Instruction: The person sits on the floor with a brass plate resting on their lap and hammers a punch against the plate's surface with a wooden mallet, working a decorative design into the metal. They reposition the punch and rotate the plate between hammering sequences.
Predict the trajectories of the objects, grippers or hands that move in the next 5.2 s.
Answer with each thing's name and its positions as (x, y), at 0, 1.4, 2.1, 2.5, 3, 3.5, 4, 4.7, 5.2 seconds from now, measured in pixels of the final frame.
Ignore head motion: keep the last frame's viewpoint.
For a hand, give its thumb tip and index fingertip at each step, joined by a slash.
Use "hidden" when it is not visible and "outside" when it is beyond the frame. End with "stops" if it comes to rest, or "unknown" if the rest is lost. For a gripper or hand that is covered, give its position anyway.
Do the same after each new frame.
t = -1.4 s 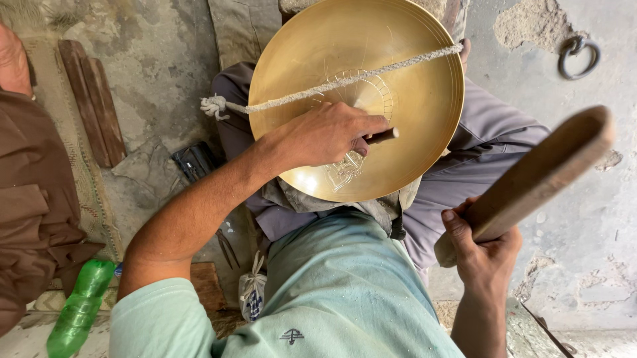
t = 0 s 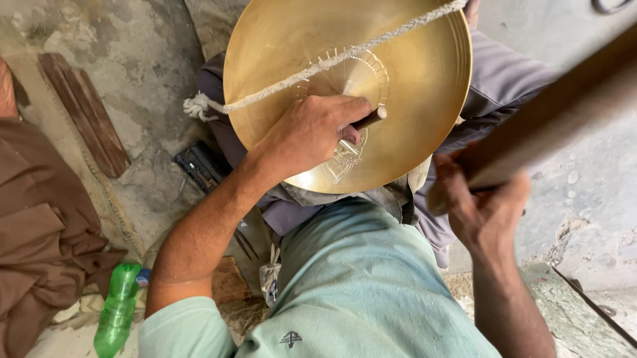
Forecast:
wooden mallet stick: (547, 119) (546, 97) (457, 135) (543, 103) (514, 123) (465, 145) (491, 155) (516, 191) (459, 181)
metal punch: (369, 118) (356, 124) (352, 125) (350, 126) (351, 128) (349, 137) (360, 117) (403, 152) (402, 156)
left hand: (349, 124)/(366, 114) (339, 135)/(354, 120) (339, 136)/(352, 122) (330, 134)/(349, 122) (331, 137)/(346, 127) (328, 141)/(350, 129) (365, 138)/(366, 111) (371, 146)/(411, 143) (371, 149)/(401, 152)
right hand: (439, 163)/(465, 156) (465, 155)/(491, 117) (471, 156)/(484, 126) (460, 150)/(491, 125) (458, 156)/(486, 132) (455, 175)/(470, 153) (462, 197)/(492, 177) (458, 208)/(492, 192) (446, 208)/(476, 185)

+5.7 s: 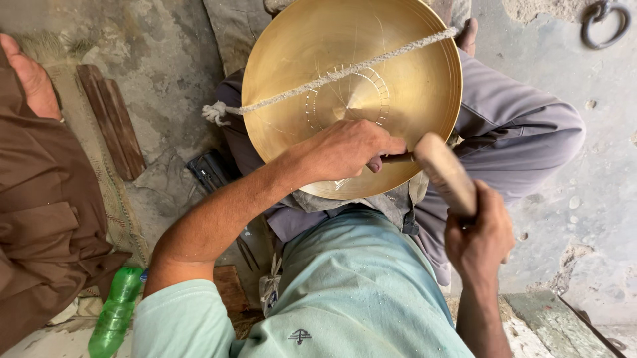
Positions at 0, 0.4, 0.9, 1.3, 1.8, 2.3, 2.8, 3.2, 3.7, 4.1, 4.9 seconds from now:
wooden mallet stick: (450, 181) (519, 185) (500, 169) (506, 159) (519, 168) (532, 151) (481, 144) (465, 147) (482, 122) (432, 107) (356, 105)
metal punch: (396, 158) (393, 153) (385, 149) (383, 147) (378, 145) (374, 143) (372, 141) (362, 142) (298, 139) (287, 153) hidden
left hand: (372, 153)/(393, 154) (362, 155)/(397, 147) (361, 154)/(391, 144) (358, 156)/(383, 144) (356, 155)/(378, 139) (355, 154)/(371, 141) (353, 157)/(371, 138) (345, 156)/(356, 143) (312, 146)/(301, 145) (308, 152)/(292, 148) (309, 164)/(302, 163)
right hand: (449, 211)/(472, 184) (452, 198)/(485, 174) (462, 193)/(492, 166) (465, 192)/(495, 164) (456, 184)/(490, 160) (461, 178)/(494, 160) (460, 177)/(480, 149) (464, 174)/(486, 149) (475, 163)/(496, 133) (445, 139)/(455, 103) (330, 95)/(321, 82)

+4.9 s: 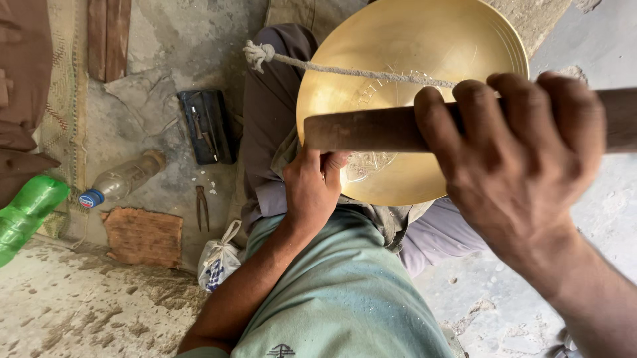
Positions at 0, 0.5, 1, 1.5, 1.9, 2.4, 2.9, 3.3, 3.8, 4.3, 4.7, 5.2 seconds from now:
wooden mallet stick: (463, 127) (453, 129) (445, 118) (438, 95) (458, 124) (459, 127) (472, 133) (592, 176) (538, 202) (597, 125) (504, 155) (502, 121)
metal punch: hidden hidden (335, 141) (342, 141) (349, 144) (357, 147) (366, 141) (315, 101) (374, 96) (389, 105) stops
left hand: (342, 154)/(334, 150) (342, 152)/(334, 152) (352, 149)/(338, 147) (357, 150)/(345, 143) (359, 153)/(351, 148) (364, 157)/(354, 148) (363, 157)/(364, 142) (338, 115)/(324, 103) (376, 116)/(376, 91) (379, 120)/(393, 98) (377, 116)/(382, 102) (375, 116)/(382, 100)
right hand: (441, 106)/(438, 89) (433, 104)/(439, 92) (473, 107)/(464, 94) (475, 110)/(482, 84) (482, 117)/(476, 100) (501, 116)/(499, 102) (512, 149)/(503, 132) (516, 203)/(551, 193) (490, 221)/(520, 213) (497, 173)/(552, 151) (517, 160)/(533, 129) (512, 153)/(560, 128)

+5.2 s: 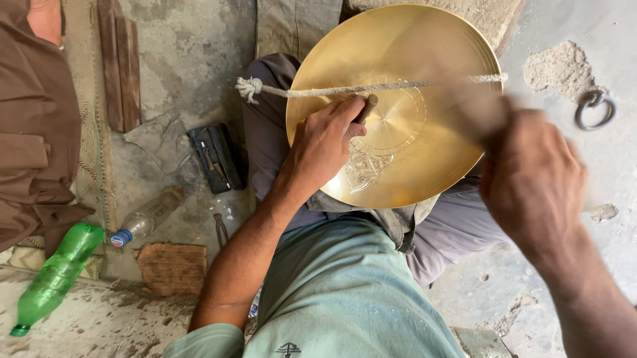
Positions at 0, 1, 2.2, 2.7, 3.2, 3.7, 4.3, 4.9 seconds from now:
wooden mallet stick: (478, 109) (531, 74) (475, 115) (490, 57) (461, 53) (433, 63) (451, 110) (456, 102)
metal punch: (366, 108) (354, 110) (346, 115) (339, 120) (333, 126) (329, 131) (330, 139) (346, 134)
left hand: (358, 124)/(361, 109) (354, 128)/(350, 111) (350, 133)/(340, 120) (347, 135)/(338, 123) (347, 137)/(333, 133) (345, 141)/(329, 139) (344, 144)/(330, 145) (347, 146)/(344, 130)
right hand: (494, 138)/(533, 107) (494, 117)/(529, 73) (497, 109)/(509, 69) (484, 100)/(508, 58) (466, 98)/(472, 60) (454, 99)/(461, 64) (456, 105)/(438, 86) (487, 131)/(495, 85)

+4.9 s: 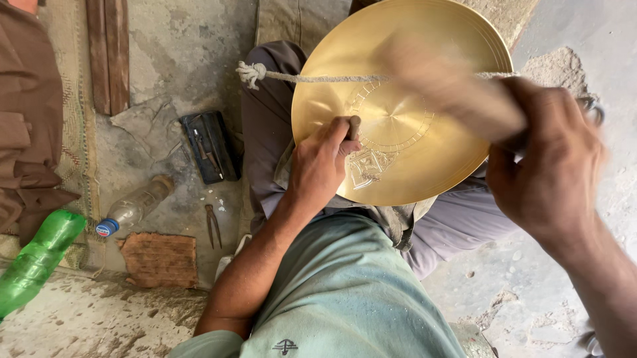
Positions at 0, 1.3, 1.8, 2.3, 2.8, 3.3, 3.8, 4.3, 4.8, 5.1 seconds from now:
wooden mallet stick: (473, 101) (463, 82) (456, 88) (442, 96) (439, 99) (439, 101) (443, 113) (452, 128) (470, 132) (468, 128)
metal punch: (353, 128) (344, 127) (341, 133) (338, 135) (339, 140) (339, 144) (338, 149) (342, 159) (356, 147) (354, 142)
left hand: (354, 141)/(352, 124) (351, 142)/(344, 134) (350, 146)/(339, 138) (350, 148)/(339, 144) (352, 153)/(336, 151) (352, 156)/(336, 150) (355, 160)/(337, 158) (354, 162)/(337, 152) (361, 157)/(353, 145) (359, 157)/(350, 146)
right hand: (501, 132)/(515, 86) (493, 118)/(488, 79) (489, 113)/(482, 79) (482, 108)/(475, 67) (476, 106)/(465, 72) (478, 109)/(465, 80) (469, 112)/(459, 77) (463, 106)/(459, 87) (496, 125)/(492, 104) (490, 132)/(490, 104)

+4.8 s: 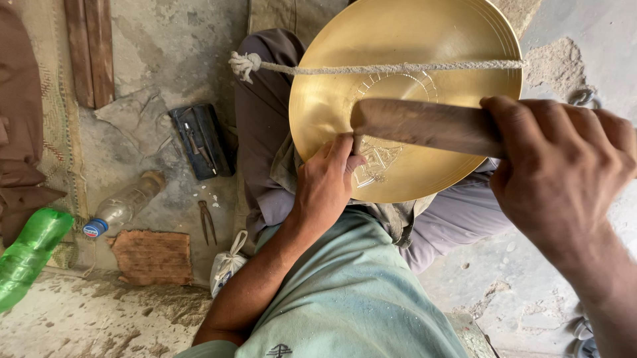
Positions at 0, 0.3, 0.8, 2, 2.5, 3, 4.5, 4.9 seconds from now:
wooden mallet stick: (478, 129) (475, 125) (467, 111) (471, 88) (489, 53) (450, 91) hidden hidden
metal punch: (356, 143) (355, 138) (349, 141) (347, 147) (347, 148) (351, 149) (276, 92) (286, 118)
brass plate: (404, 96) (404, 96) (404, 96) (404, 96) (404, 96) (404, 96) (398, 115) (398, 126)
left hand: (362, 154)/(353, 141) (360, 154)/(351, 143) (359, 155)/(346, 146) (360, 162)/(344, 150) (361, 165)/(345, 152) (365, 167)/(347, 159) (307, 94)/(285, 51) (318, 111)/(306, 100)
right hand: (505, 121)/(502, 100) (498, 129)/(499, 100) (491, 103)/(496, 82) (486, 108)/(503, 79) (490, 112)/(497, 74) (486, 108)/(466, 90) (442, 254)/(454, 245) (512, 261)/(503, 253)

